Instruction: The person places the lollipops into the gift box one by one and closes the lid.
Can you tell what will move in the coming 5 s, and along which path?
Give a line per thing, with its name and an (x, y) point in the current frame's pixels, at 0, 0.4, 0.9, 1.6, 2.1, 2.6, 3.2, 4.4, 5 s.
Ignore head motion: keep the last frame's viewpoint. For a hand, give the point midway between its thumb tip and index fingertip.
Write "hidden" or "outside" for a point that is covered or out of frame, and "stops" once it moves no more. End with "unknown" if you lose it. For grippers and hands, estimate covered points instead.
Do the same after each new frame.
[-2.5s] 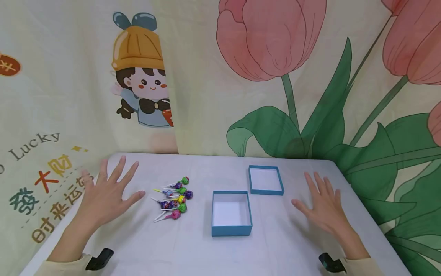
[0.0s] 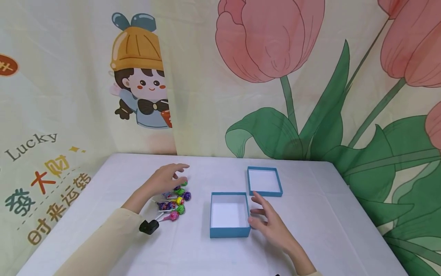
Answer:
green and red lollipop: (184, 183) (184, 183) (184, 183) (185, 181) (191, 176) (208, 177) (227, 184) (237, 200) (239, 201)
left hand: (178, 172) (178, 173) (175, 177) (177, 180) (183, 176) (199, 178) (217, 185) (228, 199) (229, 199)

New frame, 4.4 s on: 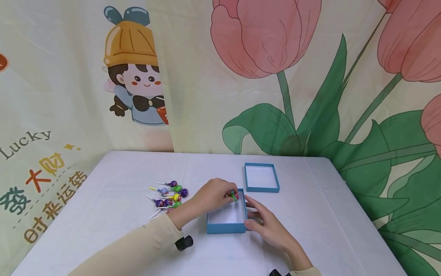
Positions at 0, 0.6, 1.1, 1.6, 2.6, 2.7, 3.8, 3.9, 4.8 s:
left hand: (225, 196) (226, 196) (227, 198) (225, 198) (200, 173) (195, 172) (165, 176) (165, 177) (166, 183)

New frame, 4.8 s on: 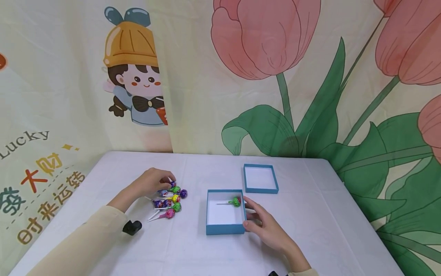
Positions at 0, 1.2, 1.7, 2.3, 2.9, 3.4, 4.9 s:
purple lollipop: (172, 184) (190, 174) (205, 178) (225, 187) (233, 194) (233, 201) (238, 208)
left hand: (164, 184) (182, 175) (196, 178) (216, 187) (223, 194) (223, 201) (228, 207)

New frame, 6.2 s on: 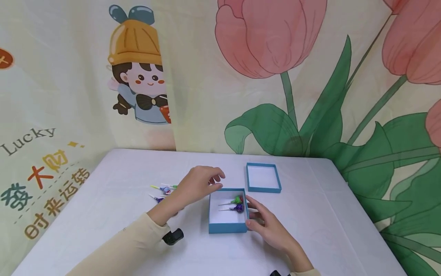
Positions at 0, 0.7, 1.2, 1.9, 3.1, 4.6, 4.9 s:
green lollipop: (180, 188) (180, 188) (180, 188) (180, 188) (182, 185) (212, 184) (222, 188)
left hand: (212, 182) (185, 175) (174, 177) (174, 182) (174, 185) (203, 185) (213, 190)

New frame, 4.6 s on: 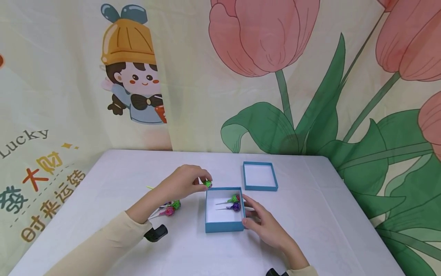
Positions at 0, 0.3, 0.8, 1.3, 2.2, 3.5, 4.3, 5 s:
green lollipop: (207, 184) (217, 188) (230, 196) (234, 204) (237, 211) (237, 213) stops
left hand: (199, 185) (209, 190) (221, 196) (224, 204) (228, 211) (226, 211) (183, 179) (155, 185)

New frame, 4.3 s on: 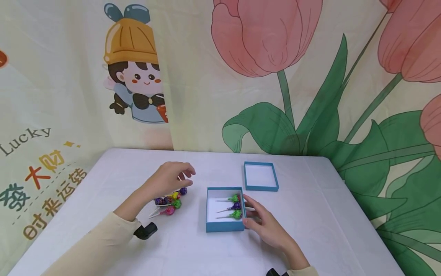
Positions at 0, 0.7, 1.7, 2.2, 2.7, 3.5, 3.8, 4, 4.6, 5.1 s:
light blue lollipop with yellow stick: (163, 190) (163, 190) (163, 190) (164, 188) (170, 181) (199, 185) (211, 188) (220, 193) (234, 204) (235, 211)
left hand: (184, 179) (156, 184) (156, 188) (156, 187) (162, 181) (191, 185) (202, 189) (210, 193) (223, 203) (225, 211)

